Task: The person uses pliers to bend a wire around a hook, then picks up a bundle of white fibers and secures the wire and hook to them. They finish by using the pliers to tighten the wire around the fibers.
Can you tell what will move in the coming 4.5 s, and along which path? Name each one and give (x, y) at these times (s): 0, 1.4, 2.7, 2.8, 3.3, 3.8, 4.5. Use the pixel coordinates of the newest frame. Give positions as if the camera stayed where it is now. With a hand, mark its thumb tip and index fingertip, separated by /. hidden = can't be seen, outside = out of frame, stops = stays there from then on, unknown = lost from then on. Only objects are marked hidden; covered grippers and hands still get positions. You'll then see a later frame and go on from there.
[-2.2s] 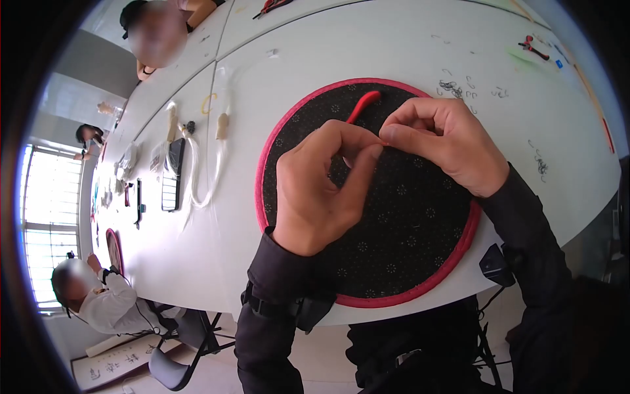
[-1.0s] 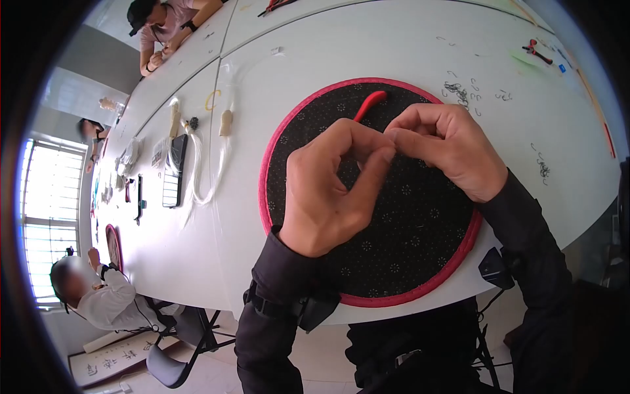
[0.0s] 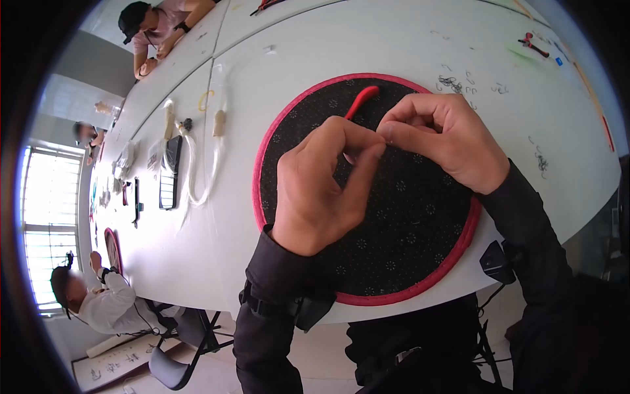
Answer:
left hand: (371, 147)/(368, 146) (370, 151)/(366, 147) (369, 150)/(364, 148) (363, 148)/(354, 145) (370, 150)/(365, 150) (339, 126)/(334, 132) (314, 115)/(320, 122)
right hand: (385, 132)/(390, 136) (385, 129)/(390, 132) (384, 131)/(388, 132) (382, 139)/(386, 143) (384, 129)/(385, 131) (372, 160)/(373, 166) (392, 101)/(369, 71)

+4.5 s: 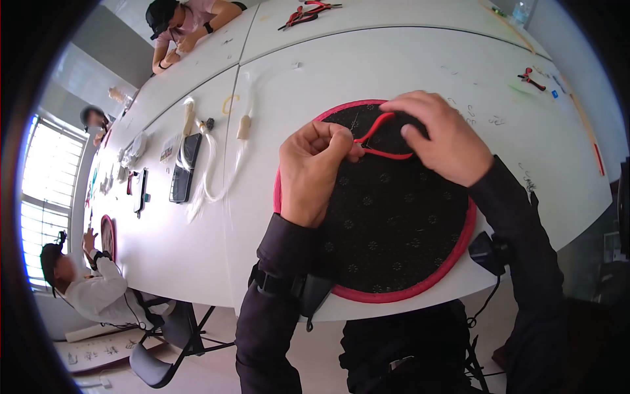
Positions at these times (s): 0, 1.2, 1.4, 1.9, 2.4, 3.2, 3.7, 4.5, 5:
red-handled flat-nose pliers: (366, 144) (375, 138) (379, 137) (412, 108) (484, 71) (482, 82) (401, 107) (434, 95) (403, 117)
thin wire strand: (354, 121) (346, 125) (350, 128) (350, 123) (351, 123) (361, 122) (380, 137) (387, 135) (387, 144)
left hand: (346, 131)/(349, 137) (338, 130)/(344, 137) (338, 132)/(344, 138) (335, 131)/(344, 141) (334, 132)/(342, 140) (345, 135)/(349, 140) (370, 139)/(372, 147) (368, 139)/(367, 138) (379, 148)/(376, 144)
right hand: (406, 127)/(391, 100) (378, 144)/(390, 150) (378, 141)/(391, 147) (412, 112)/(421, 119) (486, 72)/(486, 94) (480, 90)/(473, 95) (390, 125)/(396, 137) (416, 112)/(415, 109) (395, 139)/(388, 137)

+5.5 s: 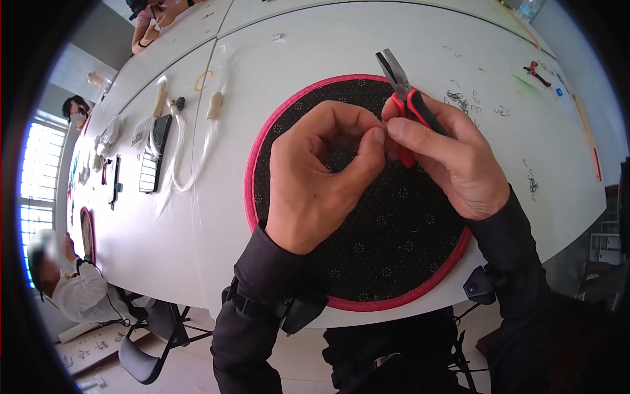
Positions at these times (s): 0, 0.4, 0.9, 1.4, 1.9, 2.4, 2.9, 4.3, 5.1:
red-handled flat-nose pliers: (406, 97) (407, 97) (417, 123) (411, 131) (462, 74) (436, 91) (435, 88) (386, 127) (388, 129)
thin wire strand: (384, 125) (388, 121) (367, 111) (361, 111) (376, 97) (396, 118) (391, 94) (354, 87) (353, 86)
small metal fish hook: (384, 128) (388, 122) (367, 111) (377, 114) (386, 117) (396, 121) hidden hidden hidden
left hand: (379, 135)/(373, 129) (378, 130)/(373, 124) (358, 113)/(355, 114) (351, 113)/(348, 113) (334, 99)/(339, 105) (383, 128)/(380, 123) (385, 123)/(385, 112) (343, 109)/(334, 109) (342, 110)/(334, 111)
right hand: (395, 123)/(382, 118) (397, 118)/(384, 121) (416, 135)/(412, 131) (409, 146)/(411, 143) (452, 88)/(441, 95) (411, 120)/(408, 116) (428, 114)/(405, 110) (385, 139)/(380, 140) (386, 140)/(380, 146)

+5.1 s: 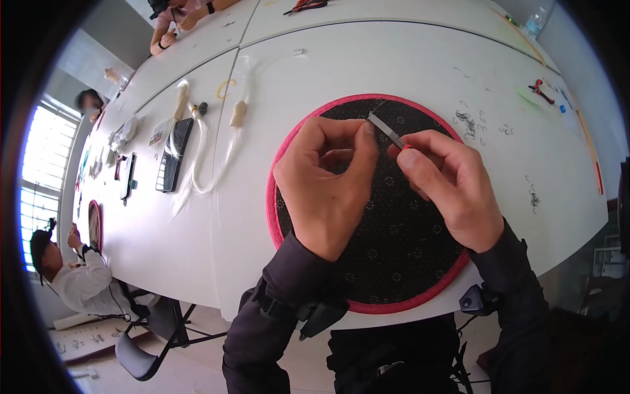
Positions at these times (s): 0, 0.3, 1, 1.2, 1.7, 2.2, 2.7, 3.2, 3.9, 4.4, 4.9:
red-handled flat-nose pliers: (405, 147) (412, 147) (413, 157) (414, 157) (416, 156) (415, 158) (416, 159) (417, 157) (414, 163) (419, 156) (417, 158)
thin wire strand: (376, 107) (377, 106) (373, 114) (369, 113) (364, 114) (365, 114) (363, 114) (364, 114) (365, 114) (376, 111) (347, 110)
left hand: (366, 128)/(358, 128) (354, 113)/(370, 115) (357, 126)/(370, 129) (348, 125)/(368, 127) (350, 123)/(368, 128) (353, 125)/(370, 129) (353, 124)/(369, 129) (353, 125)/(370, 129) (361, 125)/(372, 133) (356, 118)/(376, 126) (363, 123)/(375, 130)
right hand: (403, 156)/(396, 160) (411, 153)/(403, 160) (413, 163)/(404, 173) (414, 163)/(402, 173) (416, 163)/(405, 172) (416, 164)/(404, 173) (414, 163)/(405, 174) (416, 163)/(408, 175) (414, 170)/(406, 177) (420, 163)/(410, 173) (418, 167)/(410, 175)

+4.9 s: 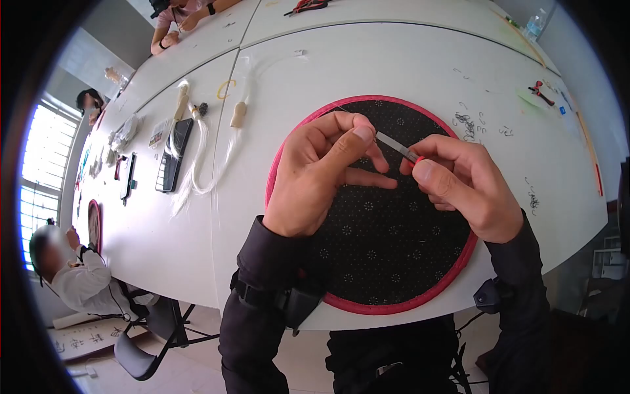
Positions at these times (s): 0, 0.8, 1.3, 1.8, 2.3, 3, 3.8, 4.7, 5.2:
red-handled flat-nose pliers: (416, 160) (419, 157) (415, 162) (425, 138) (418, 143) (411, 166) stops
thin wire strand: (346, 111) (364, 119) (359, 120) (393, 136) (356, 118) hidden hidden hidden hidden
left hand: (363, 124)/(375, 131) (381, 143)/(381, 152) (380, 152)/(377, 155) (399, 154)/(402, 150) (387, 142)/(392, 147) (381, 140)/(392, 141) (366, 127)/(369, 137) (352, 123)/(358, 128) (354, 124)/(359, 129)
right hand: (418, 169)/(409, 177) (418, 168)/(418, 167) (413, 174)/(412, 172) (419, 159)/(414, 164) (414, 157)/(410, 157) (413, 157)/(413, 150) (560, 195)/(568, 199) (539, 169)/(535, 164) (535, 179)/(535, 178)

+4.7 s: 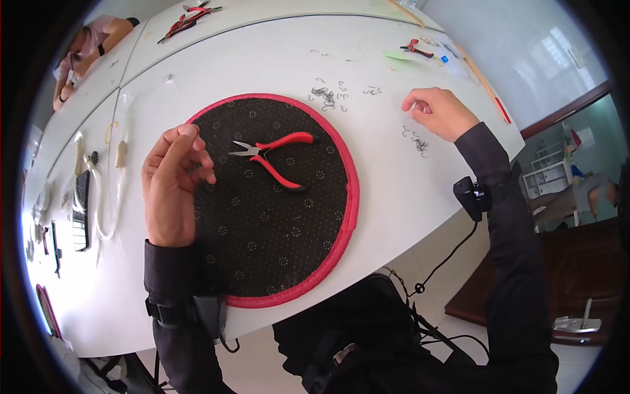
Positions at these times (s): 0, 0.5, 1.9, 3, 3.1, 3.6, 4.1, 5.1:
left hand: (188, 129)/(197, 132) (191, 130)/(200, 133) (184, 129)/(200, 126) (168, 152)/(174, 139) (166, 157)/(167, 143) (153, 167)/(164, 145) (178, 141)/(193, 125) (108, 202)/(117, 191)
right hand: (415, 112)/(410, 110) (413, 123)/(415, 123) (414, 117)/(414, 116) (420, 124)/(411, 121) (421, 124)/(410, 123) (421, 123)/(414, 124) (426, 119)/(418, 118) (321, 67)/(316, 64)

